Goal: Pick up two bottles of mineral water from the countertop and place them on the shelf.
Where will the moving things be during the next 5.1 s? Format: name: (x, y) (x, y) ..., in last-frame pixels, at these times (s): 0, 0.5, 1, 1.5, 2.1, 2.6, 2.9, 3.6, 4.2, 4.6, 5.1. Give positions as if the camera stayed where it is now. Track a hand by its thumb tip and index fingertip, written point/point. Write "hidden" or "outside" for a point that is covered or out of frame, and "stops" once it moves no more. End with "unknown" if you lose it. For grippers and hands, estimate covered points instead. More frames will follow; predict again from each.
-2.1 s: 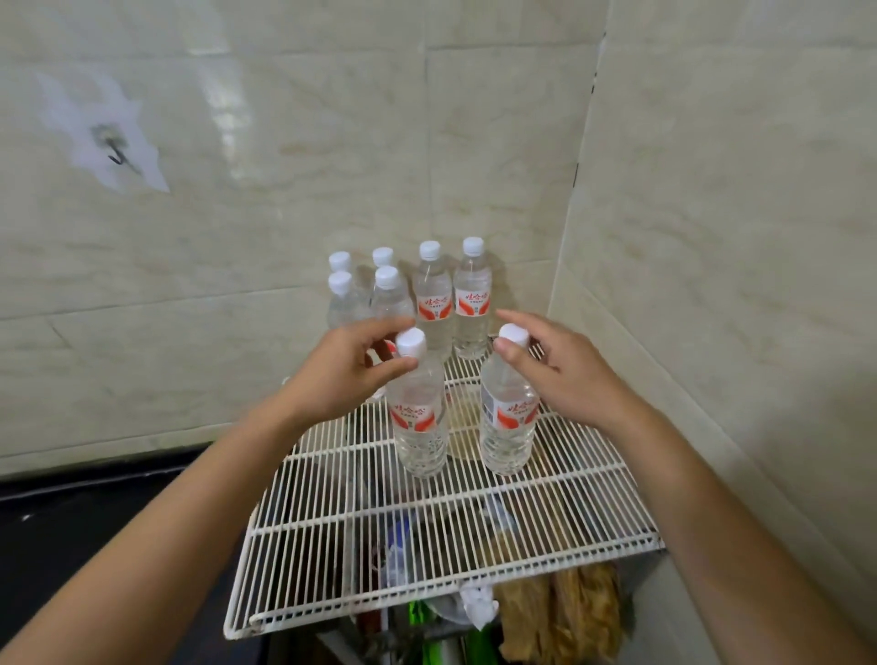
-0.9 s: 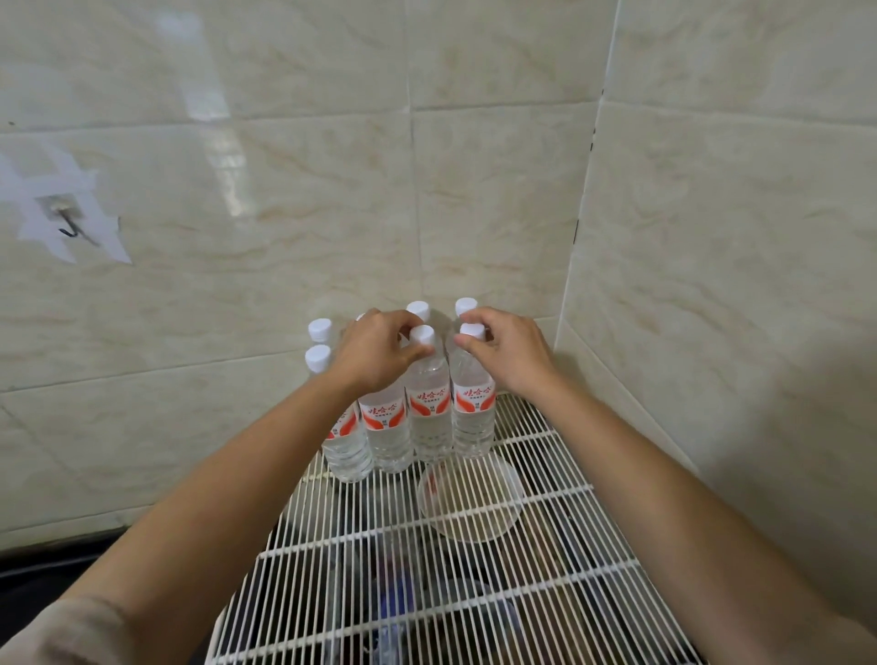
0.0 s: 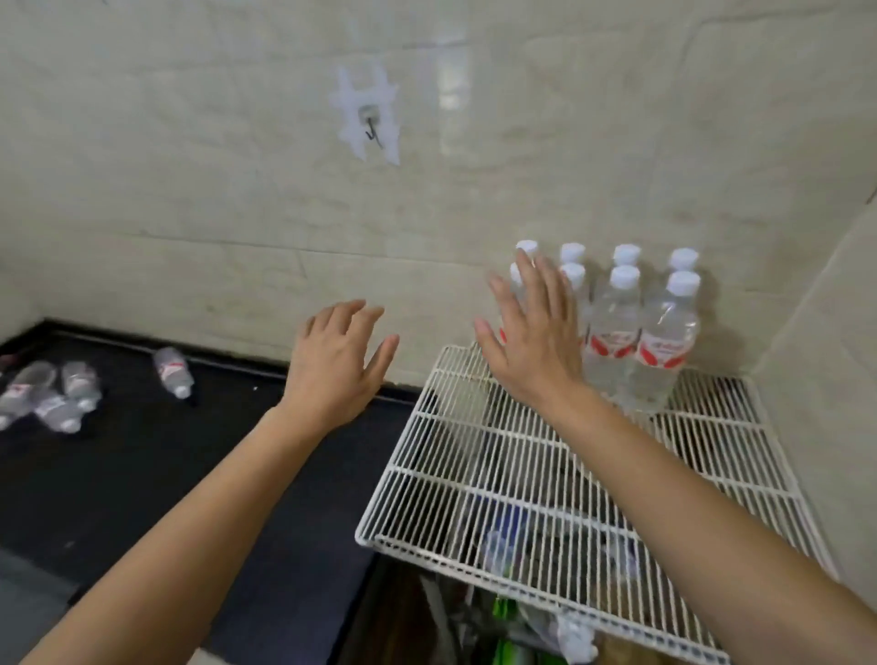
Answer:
left hand: (390, 340)/(373, 319) outside outside outside outside outside outside outside outside outside outside
right hand: (481, 320)/(495, 277) (101, 423)/(127, 382) outside outside outside outside outside outside outside/(21, 421) outside outside

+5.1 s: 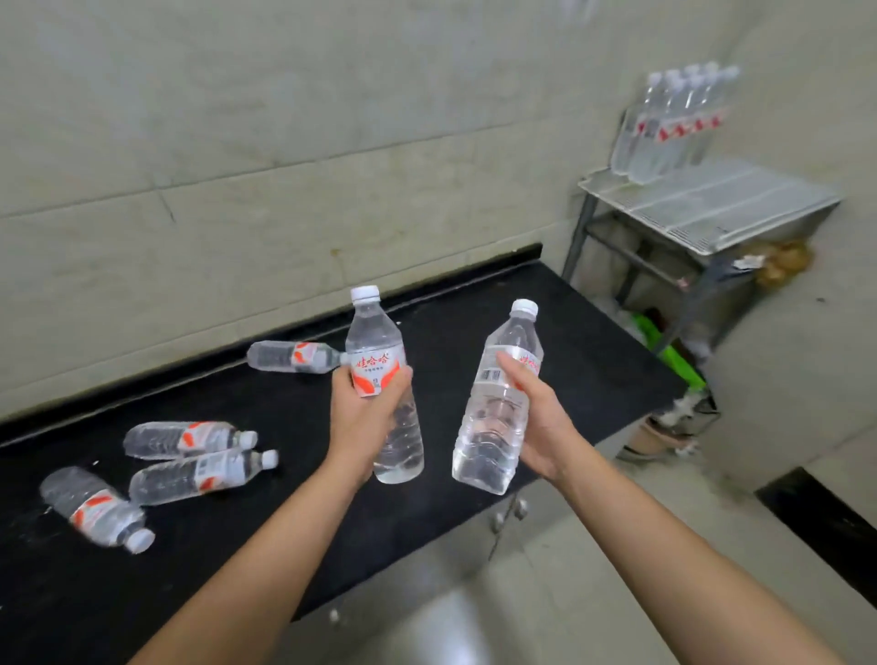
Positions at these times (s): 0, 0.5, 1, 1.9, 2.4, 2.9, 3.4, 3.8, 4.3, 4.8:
white-capped water bottle: (382, 387) (681, 301) (773, 167) (691, 132) (664, 153) (656, 151) (656, 149) (672, 140) (672, 140) hidden
white-capped water bottle: (499, 398) (843, 335) outside (733, 121) (695, 144) (676, 148) (673, 146) (692, 133) (692, 133) hidden
left hand: (411, 370)/(379, 365) (724, 287)/(680, 277) (815, 145)/(764, 152) (704, 129)/(683, 131) (683, 181)/(663, 170) (672, 182)/(658, 171) (672, 181)/(656, 168) (683, 137)/(652, 127) (691, 199)/(657, 185) (655, 412)/(596, 424)
right hand: (491, 359)/(486, 379) (816, 303)/(800, 309) (868, 155)/(859, 167) (735, 107)/(725, 104) (706, 165)/(691, 148) (689, 177)/(679, 166) (687, 175)/(675, 159) (729, 116)/(733, 85) (691, 191)/(683, 147) (624, 366)/(590, 316)

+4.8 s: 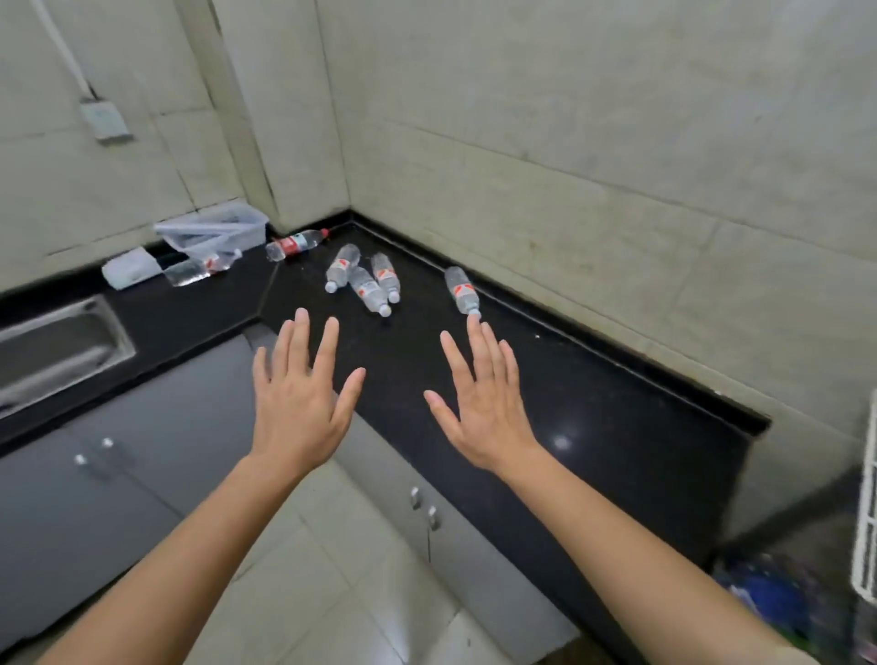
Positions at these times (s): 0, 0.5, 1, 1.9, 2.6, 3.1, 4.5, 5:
white-capped water bottle: (341, 266) (341, 266) (341, 266) (344, 263) (325, 284) (333, 287) (509, 335) outside
white-capped water bottle: (369, 291) (369, 291) (369, 291) (368, 289) (404, 322) (402, 325) (535, 466) outside
left hand: (355, 373)/(327, 329) (310, 295)/(295, 267) (319, 263)/(316, 236) (328, 276)/(351, 269) (344, 293)/(338, 282) (332, 294)/(337, 281) (517, 354)/(532, 313) outside
right hand: (433, 389)/(451, 333) (366, 302)/(380, 265) (379, 270)/(393, 249) (369, 313)/(384, 286) (424, 314)/(445, 325) (395, 304)/(415, 328) (557, 424)/(596, 458) outside

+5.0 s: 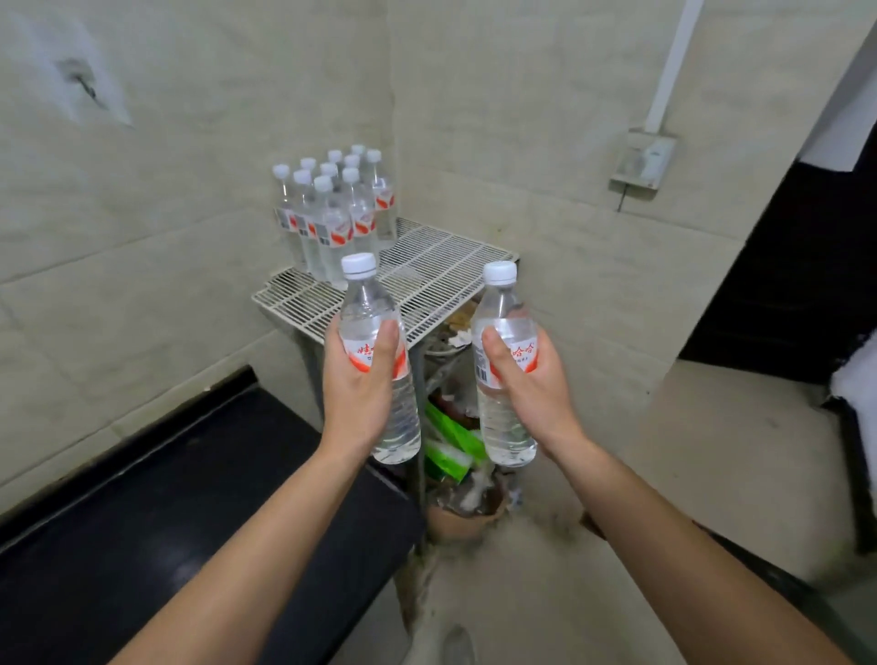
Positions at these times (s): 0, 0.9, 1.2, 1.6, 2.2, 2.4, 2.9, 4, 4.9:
white-capped water bottle: (378, 359) (407, 210) (404, 214) (410, 213) (399, 204) (384, 204) (383, 209) hidden hidden
white-capped water bottle: (506, 365) (460, 178) (450, 178) (451, 182) (435, 179) (420, 177) (418, 176) hidden hidden
left hand: (389, 317)/(369, 310) (422, 183)/(396, 179) (418, 195)/(393, 193) (426, 194)/(385, 177) (403, 163)/(388, 155) (384, 160)/(370, 153) (385, 174)/(367, 163) (144, 545)/outside unknown
right hand: (486, 331)/(495, 326) (438, 181)/(439, 178) (425, 190)/(428, 178) (435, 190)/(428, 181) (409, 160)/(405, 162) (394, 160)/(389, 164) (389, 154)/(384, 158) (193, 418)/(134, 378) outside

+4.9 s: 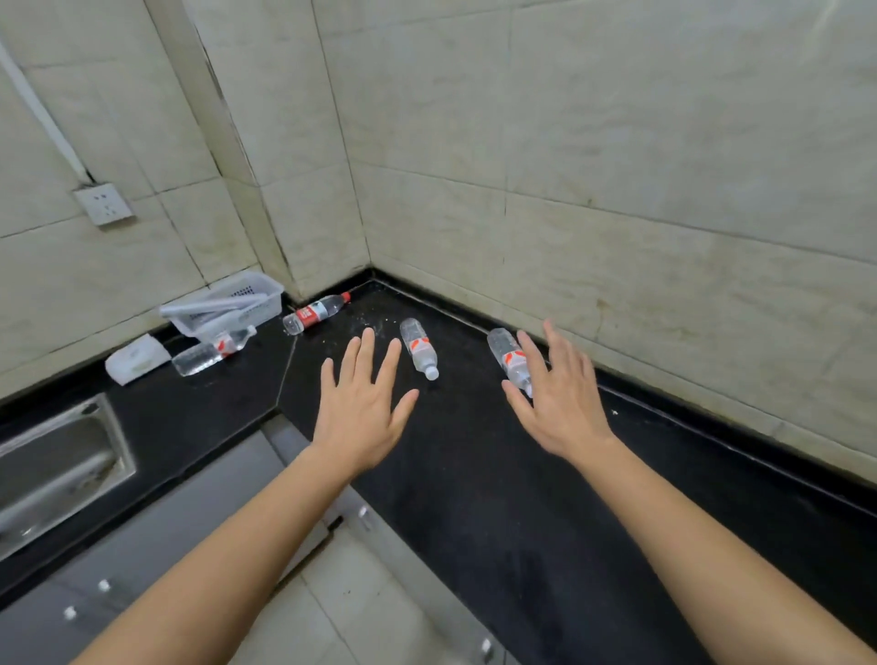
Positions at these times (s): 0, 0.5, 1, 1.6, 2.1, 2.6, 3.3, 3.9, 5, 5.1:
white-capped water bottle: (419, 347) (419, 347) (419, 344) (422, 359) (408, 387) (407, 381) (432, 359) (504, 424) hidden hidden
white-capped water bottle: (510, 358) (510, 358) (509, 357) (496, 375) (494, 412) (491, 393) (502, 393) (568, 484) hidden hidden
left hand: (412, 390)/(390, 347) (392, 351)/(393, 310) (415, 360)/(439, 329) (434, 374)/(418, 357) (422, 383)/(407, 374) (424, 384)/(410, 389) (432, 371)/(442, 363) (521, 412)/(530, 424) unknown
right hand: (509, 384)/(528, 336) (495, 373)/(518, 341) (503, 380)/(539, 354) (486, 397)/(516, 380) (485, 439)/(518, 417) (484, 412)/(515, 393) (483, 397)/(521, 379) (547, 474)/(610, 459) unknown

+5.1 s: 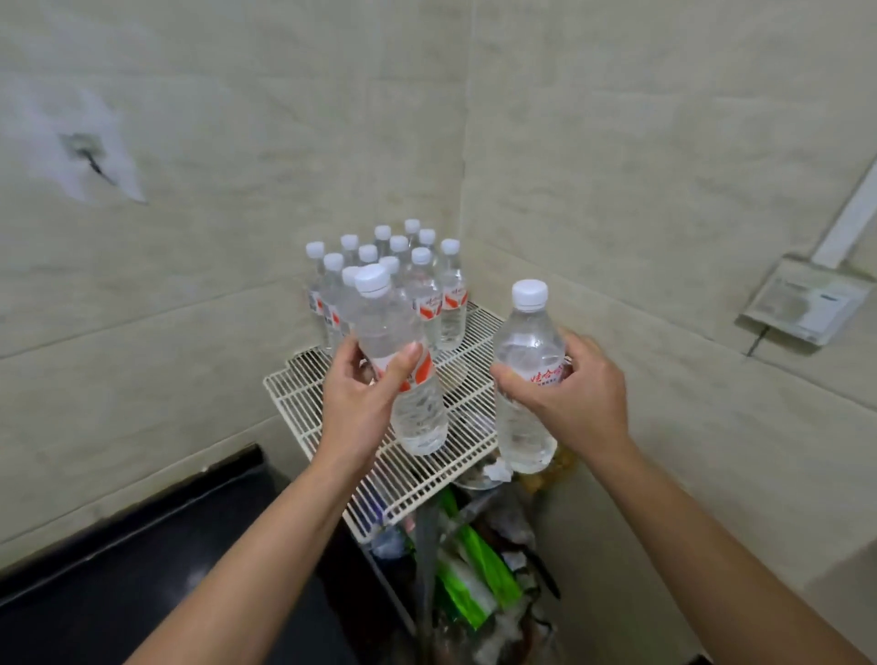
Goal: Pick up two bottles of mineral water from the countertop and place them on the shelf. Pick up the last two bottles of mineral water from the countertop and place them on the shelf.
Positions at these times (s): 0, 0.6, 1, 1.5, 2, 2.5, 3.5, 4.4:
white-capped water bottle: (399, 362) (417, 332) (408, 344) (393, 340) (395, 335) (400, 332) hidden hidden
white-capped water bottle: (528, 378) (449, 329) (437, 339) (415, 338) (412, 335) (430, 298) hidden hidden
left hand: (415, 349)/(394, 324) (412, 340)/(388, 322) (426, 403)/(383, 374) (405, 392)/(376, 372) (406, 387)/(375, 364) (314, 450)/(254, 441) unknown
right hand: (494, 366)/(524, 354) (429, 329)/(437, 303) (444, 394)/(435, 349) (426, 389)/(421, 357) (426, 382)/(429, 342) (399, 369)/(388, 319) unknown

